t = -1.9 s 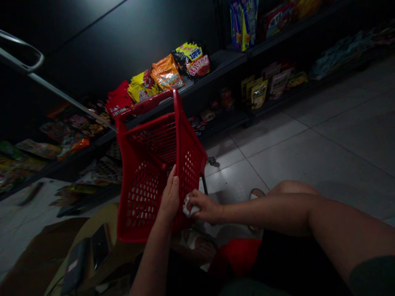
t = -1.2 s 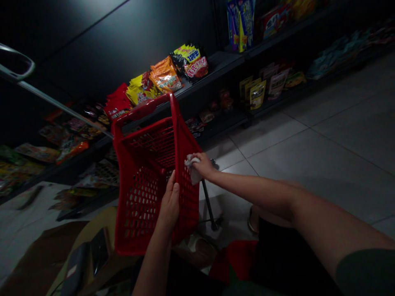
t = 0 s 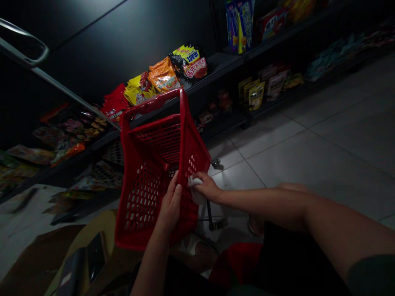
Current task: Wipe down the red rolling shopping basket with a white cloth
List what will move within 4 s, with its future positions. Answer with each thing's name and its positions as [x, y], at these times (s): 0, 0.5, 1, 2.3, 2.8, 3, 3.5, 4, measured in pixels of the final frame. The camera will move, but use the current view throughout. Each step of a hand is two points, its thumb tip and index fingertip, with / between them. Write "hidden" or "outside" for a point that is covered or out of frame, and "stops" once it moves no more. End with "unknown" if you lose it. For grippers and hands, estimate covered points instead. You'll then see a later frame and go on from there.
red rolling shopping basket: [162, 173] [162, 173] [164, 170] [164, 181] [162, 182] [161, 184] [161, 180] [161, 177]
white cloth: [195, 187] [191, 167] [201, 135] [188, 126] [181, 156] [189, 133] [195, 132] [199, 157]
left hand: [179, 185]/[179, 171] [182, 184]/[180, 171] [183, 184]/[183, 171] [183, 195]/[183, 180] [183, 197]/[183, 182] [184, 197]/[184, 182] [186, 192]/[184, 176] [185, 186]/[184, 172]
right hand: [195, 182]/[193, 176] [188, 171]/[185, 163] [203, 139]/[200, 133] [196, 139]/[187, 132] [184, 169]/[174, 169] [194, 150]/[185, 140] [198, 144]/[192, 134] [197, 167]/[197, 156]

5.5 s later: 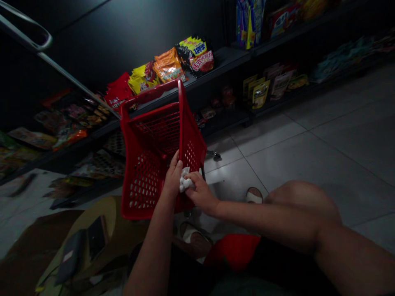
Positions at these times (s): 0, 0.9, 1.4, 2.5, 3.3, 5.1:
red rolling shopping basket: [159, 153] [158, 158] [164, 159] [170, 164] stops
white cloth: [186, 180] [188, 190] [197, 172] [203, 165] [194, 179] hidden
left hand: [180, 162]/[179, 151] [178, 166]/[177, 155] [182, 175]/[182, 162] [187, 166]/[187, 156] stops
right hand: [188, 191]/[184, 185] [184, 212]/[180, 194] [202, 168]/[201, 163] [203, 173]/[202, 166] [197, 181]/[194, 173] unknown

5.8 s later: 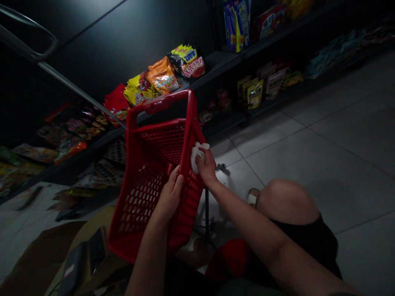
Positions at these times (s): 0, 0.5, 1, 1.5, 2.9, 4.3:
red rolling shopping basket: [160, 174] [157, 181] [161, 170] [165, 164] [160, 175] [151, 179]
white cloth: [198, 155] [202, 139] [199, 141] [203, 128] [198, 124] [198, 146]
left hand: [182, 175]/[182, 165] [181, 180]/[183, 167] [177, 173]/[179, 162] [179, 171]/[182, 160] [172, 166]/[182, 164] [174, 158]/[179, 164]
right hand: [201, 159]/[202, 151] [202, 143]/[202, 135] [196, 142]/[192, 135] [202, 136]/[197, 129] [198, 141]/[188, 133] [197, 147]/[198, 140]

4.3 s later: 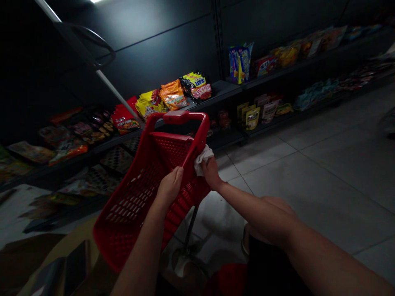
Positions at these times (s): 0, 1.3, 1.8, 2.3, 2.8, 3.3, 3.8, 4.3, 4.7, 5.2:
red rolling shopping basket: [157, 187] [163, 185] [157, 188] [155, 190] [151, 192] [147, 194] [150, 193] [148, 184] [148, 180] [145, 186]
white cloth: [202, 160] hidden [207, 174] [198, 168] [186, 160] [206, 124] [214, 131] [195, 169] [182, 170] [173, 165]
left hand: [181, 169]/[184, 175] [180, 171]/[182, 174] [180, 170]/[182, 177] [179, 171]/[182, 178] [179, 174]/[184, 175] [177, 175]/[181, 183] [181, 179]/[184, 188] [170, 175]/[177, 184] [168, 177]/[175, 189] [167, 183]/[173, 195]

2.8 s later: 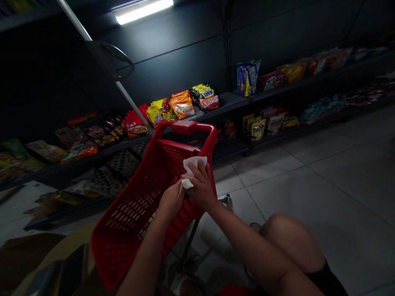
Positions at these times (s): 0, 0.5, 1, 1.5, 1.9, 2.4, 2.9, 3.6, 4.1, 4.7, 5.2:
red rolling shopping basket: [157, 199] [153, 201] [155, 200] [155, 190] [155, 187] [152, 193] [156, 191] [160, 186] [163, 186] [166, 189] [166, 188]
white cloth: [193, 169] [214, 134] [222, 142] [203, 179] [189, 179] [181, 173] [177, 186] [169, 216] [225, 210] [182, 199] [176, 199]
left hand: [186, 182]/[189, 183] [184, 183]/[186, 192] [187, 188]/[190, 197] [177, 183]/[183, 192] [175, 185]/[180, 197] [173, 191]/[178, 204] [170, 195]/[174, 209] [167, 191]/[173, 203] [160, 197]/[164, 213] [146, 200]/[152, 212] [143, 202]/[149, 215]
right hand: [185, 185]/[180, 177] [213, 140]/[206, 134] [221, 142]/[214, 138] [204, 176]/[201, 172] [184, 175]/[184, 177] [182, 178]/[179, 172] unknown

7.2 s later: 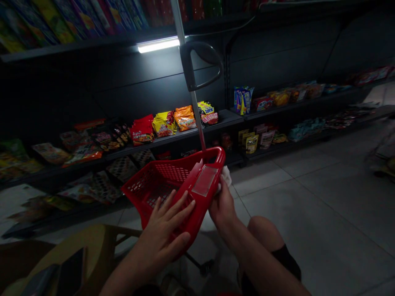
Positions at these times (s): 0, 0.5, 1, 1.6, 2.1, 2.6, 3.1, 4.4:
red rolling shopping basket: [175, 192] [176, 198] [167, 207] [162, 203] [168, 191] [178, 182] [173, 181] [176, 183]
white cloth: [225, 177] [220, 191] [216, 182] [212, 171] [203, 186] [232, 162] [213, 153] [199, 203]
left hand: [187, 232]/[194, 203] [179, 247]/[188, 213] [146, 279]/[162, 239] [126, 245]/[147, 236] [162, 197]/[168, 187] [177, 189]/[179, 186] stops
right hand: [217, 177]/[211, 175] [218, 185]/[208, 186] unknown

